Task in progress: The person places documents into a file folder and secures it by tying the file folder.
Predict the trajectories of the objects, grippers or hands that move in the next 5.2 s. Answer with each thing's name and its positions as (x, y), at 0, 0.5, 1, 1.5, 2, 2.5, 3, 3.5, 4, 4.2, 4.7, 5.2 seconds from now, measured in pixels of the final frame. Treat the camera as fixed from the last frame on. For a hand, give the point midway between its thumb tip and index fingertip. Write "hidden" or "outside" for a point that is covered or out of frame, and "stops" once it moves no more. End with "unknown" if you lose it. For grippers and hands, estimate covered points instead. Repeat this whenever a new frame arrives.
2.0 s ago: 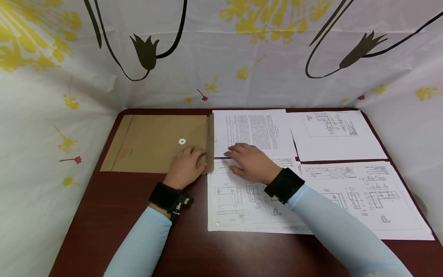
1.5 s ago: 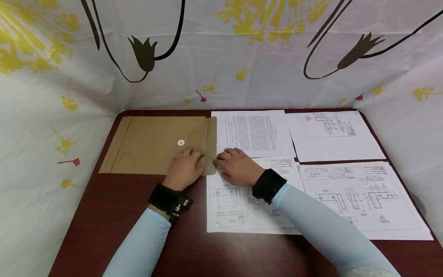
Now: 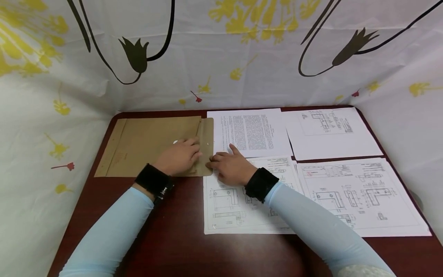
left hand: (201, 153) (193, 153) (184, 148) (186, 146) (192, 152) (201, 160) (201, 159) (205, 158) (208, 161) (209, 162) (210, 165) (210, 167)
right hand: (215, 168) (215, 168) (215, 168) (215, 168) (215, 169) (215, 169) (215, 169) (215, 168) (242, 165) (263, 166) (304, 168) (334, 170)

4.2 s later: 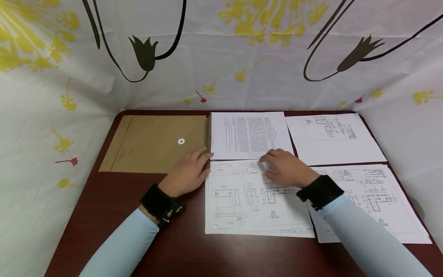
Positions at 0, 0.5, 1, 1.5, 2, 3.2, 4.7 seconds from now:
stack of technical drawings with red stamp: (363, 201) (363, 201) (362, 202) (360, 205) (360, 204) (365, 206) (360, 186)
left hand: (212, 162) (214, 165) (213, 167) (213, 168) (213, 169) (214, 169) (215, 172)
right hand: (265, 167) (306, 171) (336, 174) (337, 178) (337, 178) (345, 173) (344, 150)

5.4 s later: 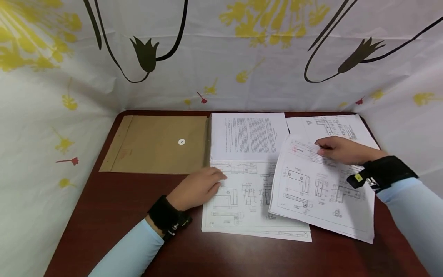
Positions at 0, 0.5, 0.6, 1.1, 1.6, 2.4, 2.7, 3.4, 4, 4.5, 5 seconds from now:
stack of technical drawings with red stamp: (325, 186) (309, 185) (306, 186) (296, 187) (285, 183) (268, 187) (267, 185) (267, 166) (274, 148) (265, 147) (260, 147)
left hand: (225, 182) (249, 200) (253, 201) (260, 188) (244, 170) (230, 157) (229, 153) (233, 169) (235, 174) (242, 174) (233, 165)
right hand: (322, 154) (310, 154) (309, 154) (303, 155) (298, 155) (292, 173) (291, 174) (293, 161) (299, 153) (293, 154) (291, 160)

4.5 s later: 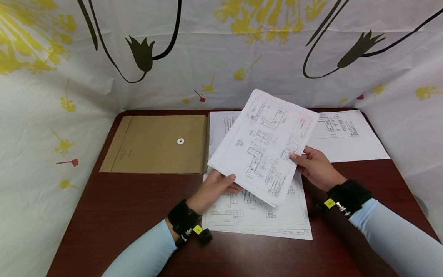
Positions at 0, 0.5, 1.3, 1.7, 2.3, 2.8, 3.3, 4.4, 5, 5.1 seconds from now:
stack of technical drawings with red stamp: (264, 145) (259, 145) (250, 158) (251, 164) (253, 148) (254, 145) (252, 142) (251, 141) (248, 131) (248, 131)
left hand: (241, 173) (231, 163) (212, 156) (214, 158) (204, 148) (207, 161) (205, 159) (205, 165) stops
right hand: (292, 152) (290, 158) (312, 142) (292, 156) (294, 148) (292, 144) (289, 138) (289, 135) (285, 128) (284, 128)

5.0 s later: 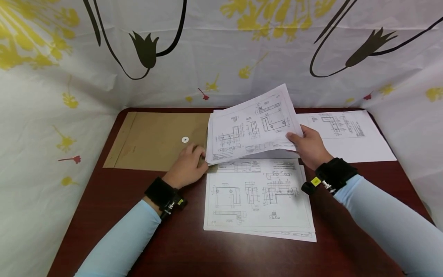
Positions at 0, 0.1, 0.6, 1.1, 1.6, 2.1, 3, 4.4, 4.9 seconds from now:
stack of technical drawings with red stamp: (253, 130) (253, 130) (245, 136) (240, 140) (232, 139) (227, 139) (216, 140) (212, 141) (211, 142)
right hand: (291, 128) (290, 128) (278, 136) (282, 147) (275, 148) (267, 149) (251, 150) (224, 151) (219, 151)

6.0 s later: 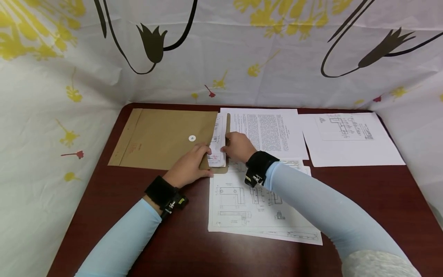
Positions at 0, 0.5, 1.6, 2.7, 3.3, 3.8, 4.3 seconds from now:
white paper with small technical drawing: (350, 138) (350, 138) (350, 138) (355, 142) (354, 147) (353, 150) (352, 152)
right hand: (225, 144) (217, 143) (262, 138) (339, 145) (338, 151) (342, 133) (332, 130)

